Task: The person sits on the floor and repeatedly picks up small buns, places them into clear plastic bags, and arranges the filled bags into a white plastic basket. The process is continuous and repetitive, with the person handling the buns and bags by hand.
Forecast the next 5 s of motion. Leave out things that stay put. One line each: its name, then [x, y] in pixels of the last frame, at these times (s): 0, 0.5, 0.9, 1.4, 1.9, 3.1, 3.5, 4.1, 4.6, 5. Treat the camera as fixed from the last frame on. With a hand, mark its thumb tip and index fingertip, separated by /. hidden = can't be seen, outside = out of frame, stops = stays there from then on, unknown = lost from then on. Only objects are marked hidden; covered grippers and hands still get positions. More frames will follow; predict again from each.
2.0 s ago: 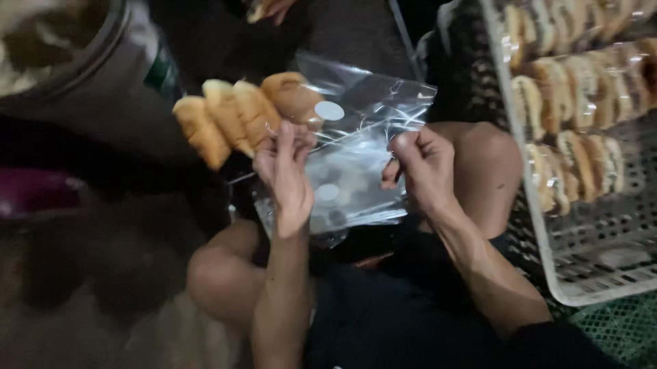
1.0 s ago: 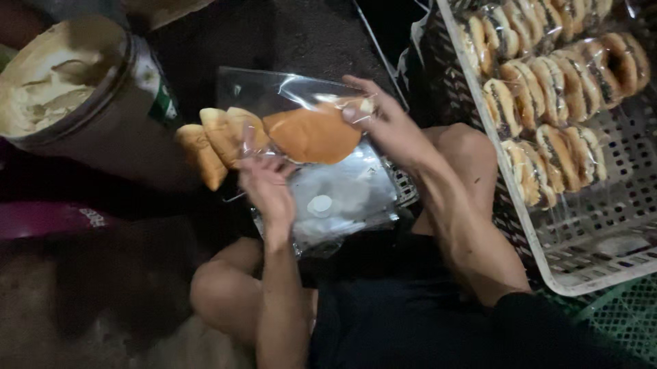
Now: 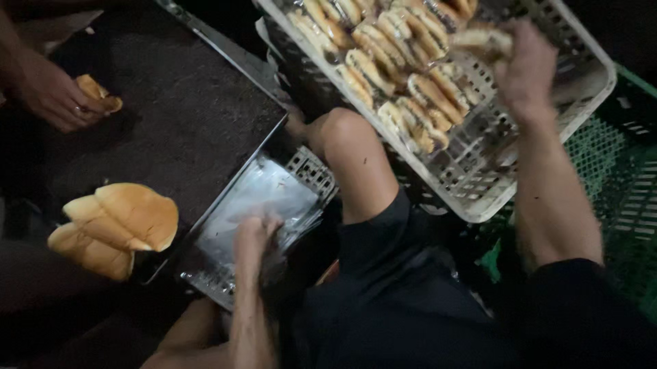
golden filled bun: [480, 43] [479, 70] stops
golden filled bun: hidden [171, 165] [171, 165] [195, 143] [217, 156] [134, 193] [186, 185] [484, 51] [491, 62] [485, 61]
clear plastic bag with round sticker: [480, 43] [479, 72] stops
clear plastic bag with round sticker: [259, 210] [267, 188] [179, 185] [124, 204] [145, 173] [148, 184] [218, 174] [486, 50] [495, 61] [487, 61]
left hand: [282, 217]/[271, 232] [230, 180]/[270, 182] [80, 237]/[102, 240] [38, 312]/[63, 271] [78, 264]/[86, 224] [136, 228]/[142, 211] [151, 219]/[164, 193] [280, 218]/[259, 234] [283, 225]/[256, 247] [286, 230]/[279, 251]
right hand: [494, 57]/[498, 28] [263, 167]/[260, 165] [228, 188]/[232, 166] [212, 144]/[205, 113] [225, 135]/[209, 99] [164, 219]/[134, 219] [215, 198]/[164, 160] [495, 75]/[512, 47] [499, 81]/[504, 66] [510, 31]/[529, 8]

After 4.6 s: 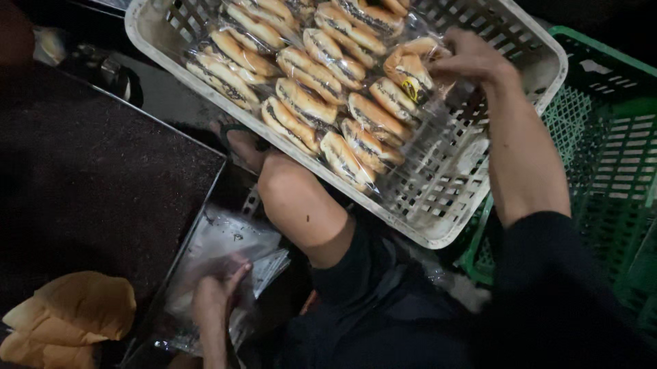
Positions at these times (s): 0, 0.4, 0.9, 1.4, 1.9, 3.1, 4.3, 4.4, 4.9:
golden filled bun: [422, 51] [414, 71] stops
golden filled bun: [90, 302] [90, 302] [90, 302] [72, 313] [135, 242] [450, 33] hidden hidden hidden
golden filled bun: [49, 323] [49, 323] [49, 323] [49, 323] [49, 323] [49, 323] [49, 323] [49, 334] [190, 202]
clear plastic bag with round sticker: [427, 49] [416, 69] stops
clear plastic bag with round sticker: [221, 269] [228, 275] [60, 321] outside [39, 357] [443, 50] hidden hidden hidden
clear plastic bag with round sticker: hidden hidden hidden hidden hidden [221, 269] [41, 354] [56, 357] [72, 300]
left hand: [246, 270]/[224, 298] [245, 281]/[245, 303] [70, 361]/[91, 330] outside outside [243, 278]/[232, 291] outside outside outside
right hand: [435, 71]/[438, 51] [424, 31]/[438, 2] [149, 301]/[140, 295] [116, 348]/[75, 313] [133, 228]/[102, 186] [465, 56]/[484, 23] [106, 364]/[84, 318] [109, 355]/[72, 349] [185, 221]/[152, 177]

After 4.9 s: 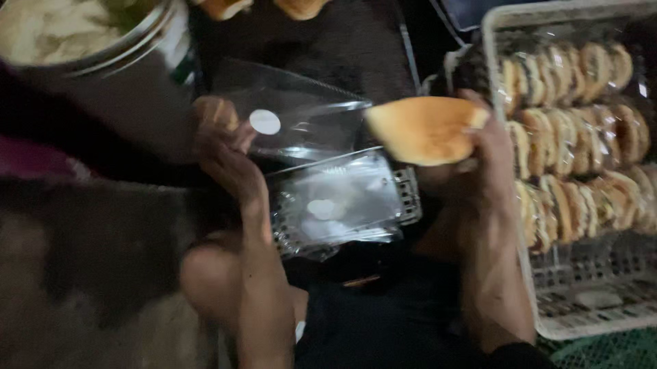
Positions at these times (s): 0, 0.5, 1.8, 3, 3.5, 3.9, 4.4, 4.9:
golden filled bun: [426, 130] [312, 118] [643, 257] stops
golden filled bun: [216, 118] [216, 118] [216, 118] [299, 120] [357, 155] [293, 134] [355, 142] [541, 207]
clear plastic bag with round sticker: [293, 113] [309, 115] [642, 256] stops
clear plastic bag with round sticker: hidden hidden [350, 203] [237, 151] [328, 144] [294, 134] [360, 136] [539, 204]
left hand: [203, 148]/[206, 119] [275, 149]/[286, 132] [387, 195]/[374, 205] [119, 191]/[163, 167] [274, 173]/[290, 125] [289, 164]/[296, 149] [329, 162]/[342, 152] [369, 193]/[352, 203]
right hand: [470, 133]/[466, 94] [376, 143]/[390, 125] [491, 180]/[492, 151] [313, 124]/[327, 100] [409, 158]/[423, 111] [380, 178]/[405, 157] [402, 194]/[430, 179] [610, 243]/[641, 220]

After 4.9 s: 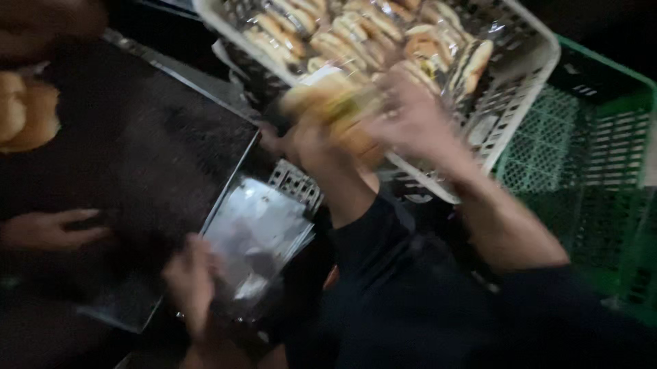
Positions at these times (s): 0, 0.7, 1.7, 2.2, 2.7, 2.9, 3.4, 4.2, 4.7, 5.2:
golden filled bun: [334, 111] [456, 79] stops
clear plastic bag with round sticker: [334, 108] [456, 79] stops
clear plastic bag with round sticker: [255, 236] [173, 247] [0, 321] [17, 300] [28, 282] [4, 313] [1, 323] [61, 284] [35, 278] [27, 355]
left hand: [200, 235]/[209, 246] [202, 227]/[223, 226] outside outside outside outside outside outside outside outside
right hand: [361, 119]/[364, 80] [191, 216]/[188, 208] [127, 119]/[135, 114] [134, 148]/[137, 137] [135, 202]/[123, 174] [149, 216]/[122, 180] [238, 250]/[204, 257] [238, 204]/[246, 184] [174, 297]/[147, 253] [118, 287]/[116, 274]

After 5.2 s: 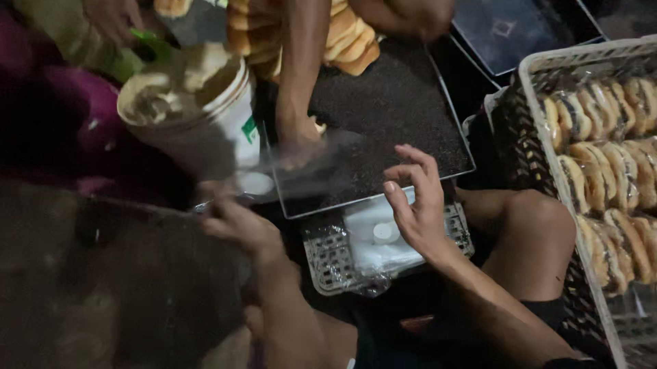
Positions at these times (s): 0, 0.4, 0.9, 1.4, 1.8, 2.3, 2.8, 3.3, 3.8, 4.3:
golden filled bun: [313, 131] [313, 131] [411, 163] [474, 161] [416, 149] [397, 153] [633, 289] [619, 293] stops
golden filled bun: hidden hidden hidden hidden hidden [300, 179] [300, 179] [300, 179] [308, 167] [315, 155]
clear plastic bag with round sticker: [282, 172] [274, 155] [283, 151] [313, 131] [390, 139] [395, 162] [635, 289] [622, 292] stops
clear plastic bag with round sticker: hidden hidden hidden hidden hidden hidden [383, 222] [382, 219] [358, 153] [292, 166]
left hand: [214, 182]/[216, 179] [176, 208]/[202, 167] [199, 189]/[210, 154] [240, 169]/[252, 131] [320, 177]/[325, 134] [372, 165]/[357, 147] [410, 239]/[391, 238] [422, 230]/[404, 240] [343, 157]/[348, 163] [215, 175]/[227, 156]
right hand: [387, 187]/[389, 180] [263, 206]/[287, 159] [455, 144]/[453, 121] [512, 137]/[519, 102] [461, 138]/[468, 112] [407, 205]/[414, 147] [632, 273]/outside [532, 195]/[556, 171] [447, 184]/[441, 183] [288, 193]/[311, 153]

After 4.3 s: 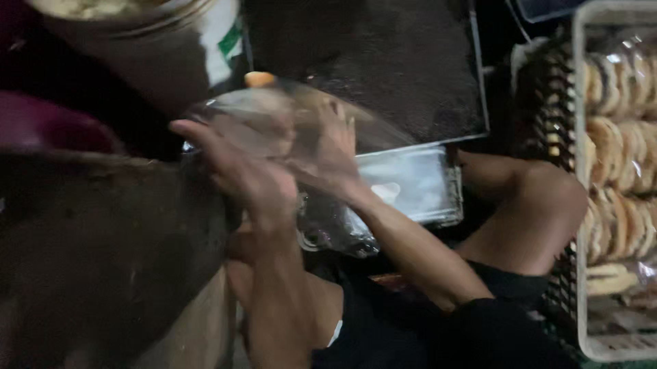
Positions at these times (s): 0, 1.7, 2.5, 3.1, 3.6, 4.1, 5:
golden filled bun: [318, 111] outside [588, 296] [588, 296] [588, 296] hidden hidden
clear plastic bag with round sticker: [293, 123] outside [586, 297] [586, 297] [586, 297] hidden hidden
clear plastic bag with round sticker: hidden [432, 198] [411, 190] [398, 192] [463, 168] [452, 138] [434, 174]
left hand: [202, 137]/[216, 110] [395, 157]/[388, 162] [403, 202]/[379, 205] [393, 199]/[379, 198] [445, 163]/[422, 181] [454, 158]/[422, 174] [469, 188]/[437, 201]
right hand: [286, 156]/[316, 109] outside outside [650, 354]/outside outside [655, 209]/outside [644, 176]/outside

